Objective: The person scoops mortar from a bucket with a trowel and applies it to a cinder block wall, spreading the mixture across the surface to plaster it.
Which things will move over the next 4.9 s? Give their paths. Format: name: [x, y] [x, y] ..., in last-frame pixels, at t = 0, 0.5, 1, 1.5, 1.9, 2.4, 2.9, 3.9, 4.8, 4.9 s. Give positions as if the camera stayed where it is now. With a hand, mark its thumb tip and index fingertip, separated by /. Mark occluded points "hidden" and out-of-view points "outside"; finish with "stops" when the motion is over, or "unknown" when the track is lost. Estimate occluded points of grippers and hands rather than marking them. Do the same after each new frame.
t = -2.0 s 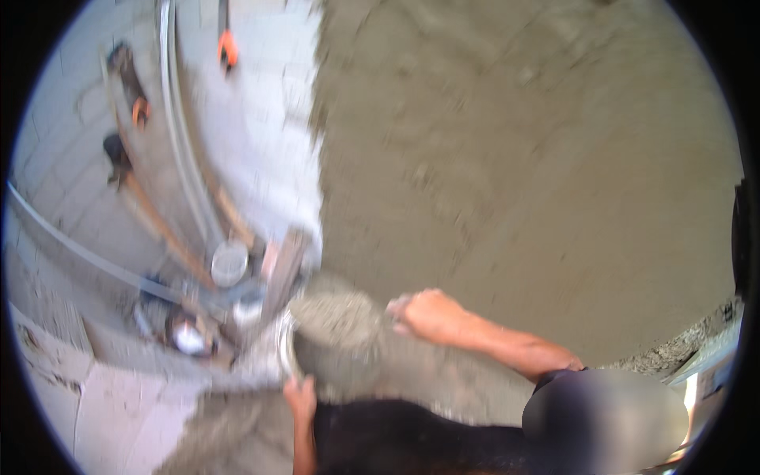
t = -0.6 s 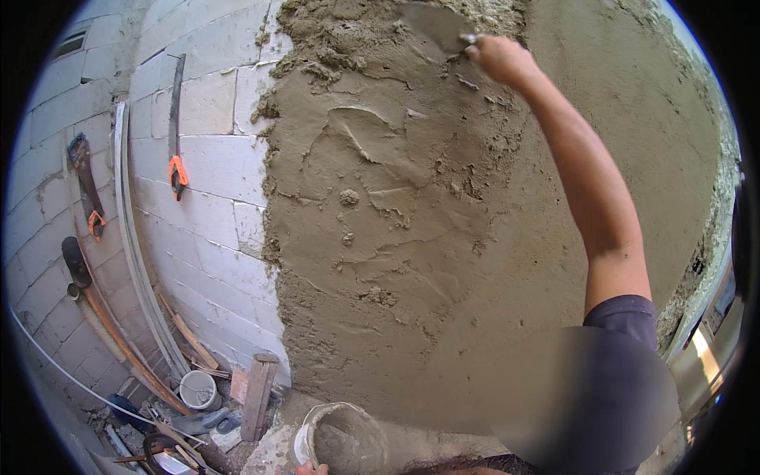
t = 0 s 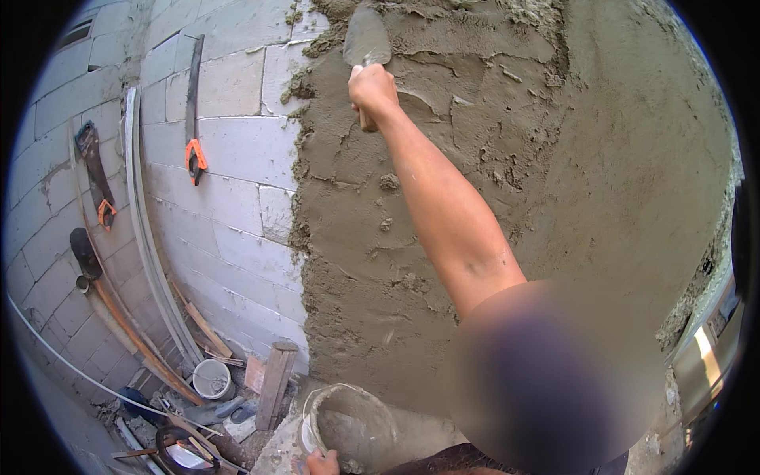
pointed trowel with wooden handle: [367, 53] [531, 54] [390, 434] [387, 432] outside [383, 454] [277, 368] [361, 84] [473, 61] [449, 148]
white mortar bucket with wire handle: [349, 430] [318, 429] [351, 448] [375, 461] [374, 463] [353, 452] [332, 440] [317, 414] [325, 435] [322, 440]
left hand: [325, 448]/[321, 454] [311, 455]/[304, 459] outside outside outside outside [323, 470]/[323, 474] [306, 443]/[302, 447] [314, 458]/[308, 462] [314, 463]/[311, 472]
right hand: [367, 74]/[368, 87] [538, 82]/[544, 94] [430, 430]/[432, 423] [410, 438]/[412, 436] outside [412, 461]/[409, 452] [345, 363]/[346, 342] [391, 90]/[397, 79] [486, 93]/[498, 92] [474, 192]/[485, 185]

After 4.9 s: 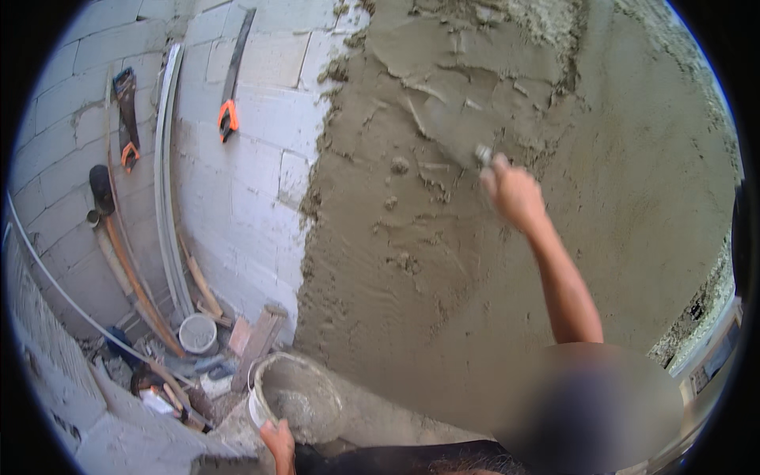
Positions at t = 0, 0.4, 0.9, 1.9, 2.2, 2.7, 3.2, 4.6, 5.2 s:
pointed trowel with wooden handle: [467, 142] [333, 421] [358, 430] [350, 436] [353, 423] [541, 213] [706, 138] [593, 32] [543, 112]
white mortar bucket with wire handle: [297, 400] [325, 428] [334, 433] [321, 421] [324, 419] [318, 394] [306, 378] [321, 368] [314, 380]
left hand: [283, 421]/[278, 429] [312, 458]/[307, 460] [324, 465]/[323, 463] [302, 451]/[304, 451] [305, 441]/[304, 441] [300, 402]/[292, 409] [289, 386]/[283, 391] [300, 402]/[292, 406] [297, 409]/[290, 411]
right hand: [483, 186]/[494, 182] [356, 435]/[356, 428] [378, 433]/[375, 428] [373, 455]/[376, 456] [370, 449]/[372, 449] [498, 262]/[497, 252] [645, 103]/[653, 106] [608, 48]/[621, 58] [558, 125]/[573, 149]

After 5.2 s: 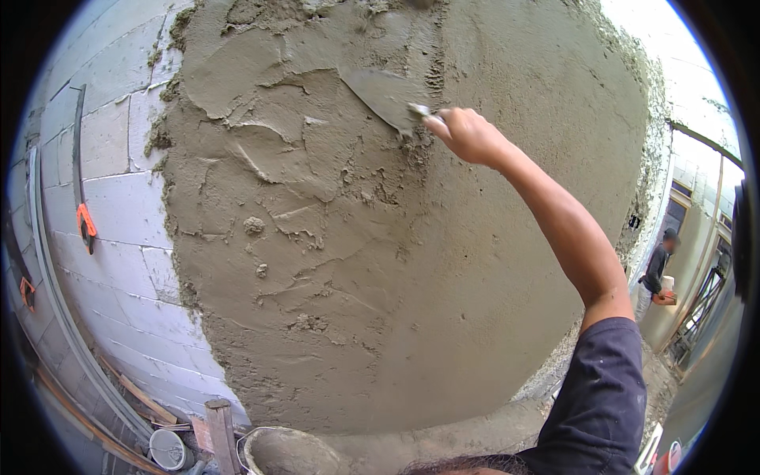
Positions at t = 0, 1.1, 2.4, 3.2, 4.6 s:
pointed trowel with wooden handle: [401, 103] [353, 455] outside outside [327, 245]
white mortar bucket with wire handle: [291, 455] outside outside outside [276, 465]
right hand: [424, 111]/[449, 132] [380, 466]/[377, 460] outside outside [337, 285]/[348, 266]

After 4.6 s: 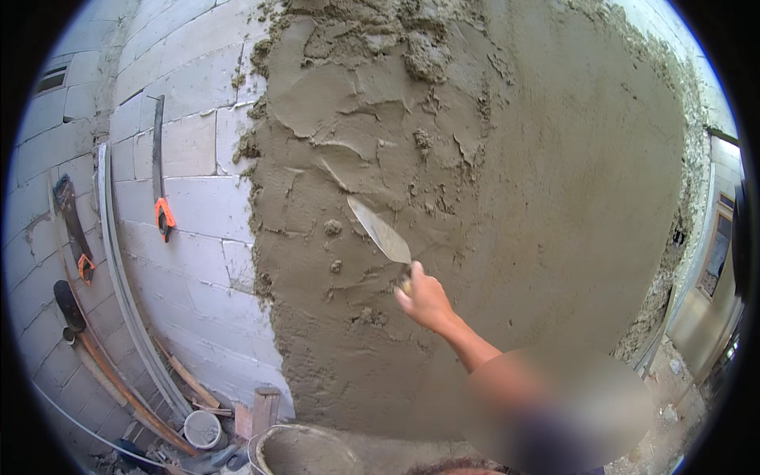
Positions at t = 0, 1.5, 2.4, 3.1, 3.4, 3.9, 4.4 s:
pointed trowel with wooden handle: [392, 246] [557, 115] outside outside outside [414, 387] hidden
white mortar bucket with wire handle: [309, 454] [336, 442] outside outside outside outside [321, 443]
left hand: outside [314, 463]/[299, 459] outside outside outside outside [307, 467]/[300, 468]
right hand: [398, 281]/[408, 265] [563, 148]/[571, 159] outside outside outside [436, 423]/[427, 423] [616, 31]/[632, 33]

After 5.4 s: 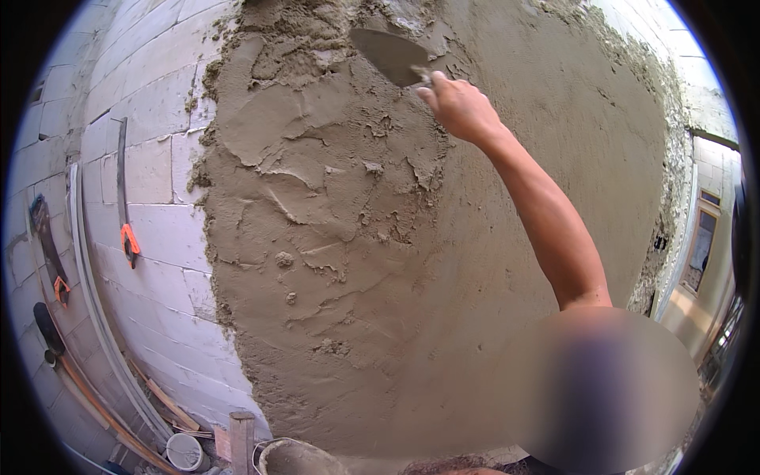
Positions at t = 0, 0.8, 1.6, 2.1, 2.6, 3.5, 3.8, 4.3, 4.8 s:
pointed trowel with wooden handle: [404, 64] [474, 47] [398, 471] outside outside outside [422, 436] hidden outside
white mortar bucket with wire handle: [302, 460] [311, 450] outside outside outside outside outside [294, 462] [267, 442]
left hand: outside/[287, 474] [285, 462]/[279, 461] outside/[344, 461] outside/[354, 473] outside/[414, 469] outside outside/[300, 468] [259, 467]/[260, 463] [235, 453]/[235, 457]
right hand: [435, 84]/[443, 85] [490, 59]/[501, 80] outside outside outside outside [433, 463]/[430, 466] [626, 17]/[640, 22] outside

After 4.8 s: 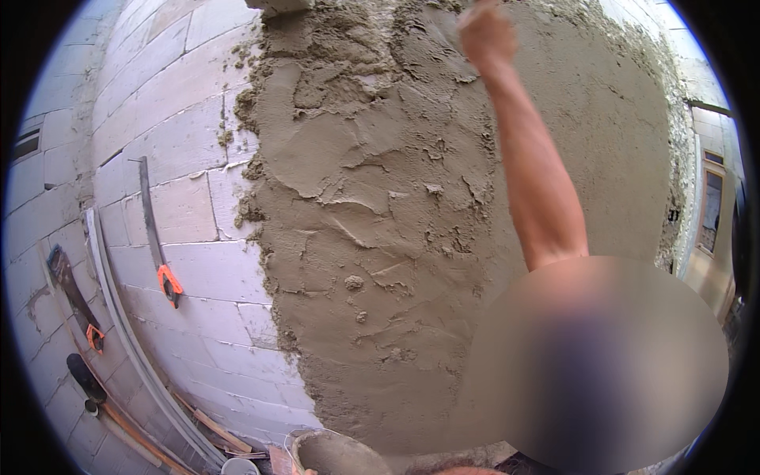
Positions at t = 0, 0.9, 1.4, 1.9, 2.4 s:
pointed trowel with wooden handle: [463, 24] [445, 20] [493, 34] [406, 38] [483, 47]
white mortar bucket with wire handle: [338, 456] [349, 433] [344, 429] [357, 444] [369, 457]
left hand: [310, 472]/outside [337, 467]/[339, 470] [332, 464]/[330, 469] [322, 473]/[319, 474] outside
right hand: [474, 19]/[485, 17] [460, 31]/[472, 30] [509, 39]/[521, 60] [429, 34]/[441, 49] [495, 46]/[505, 64]

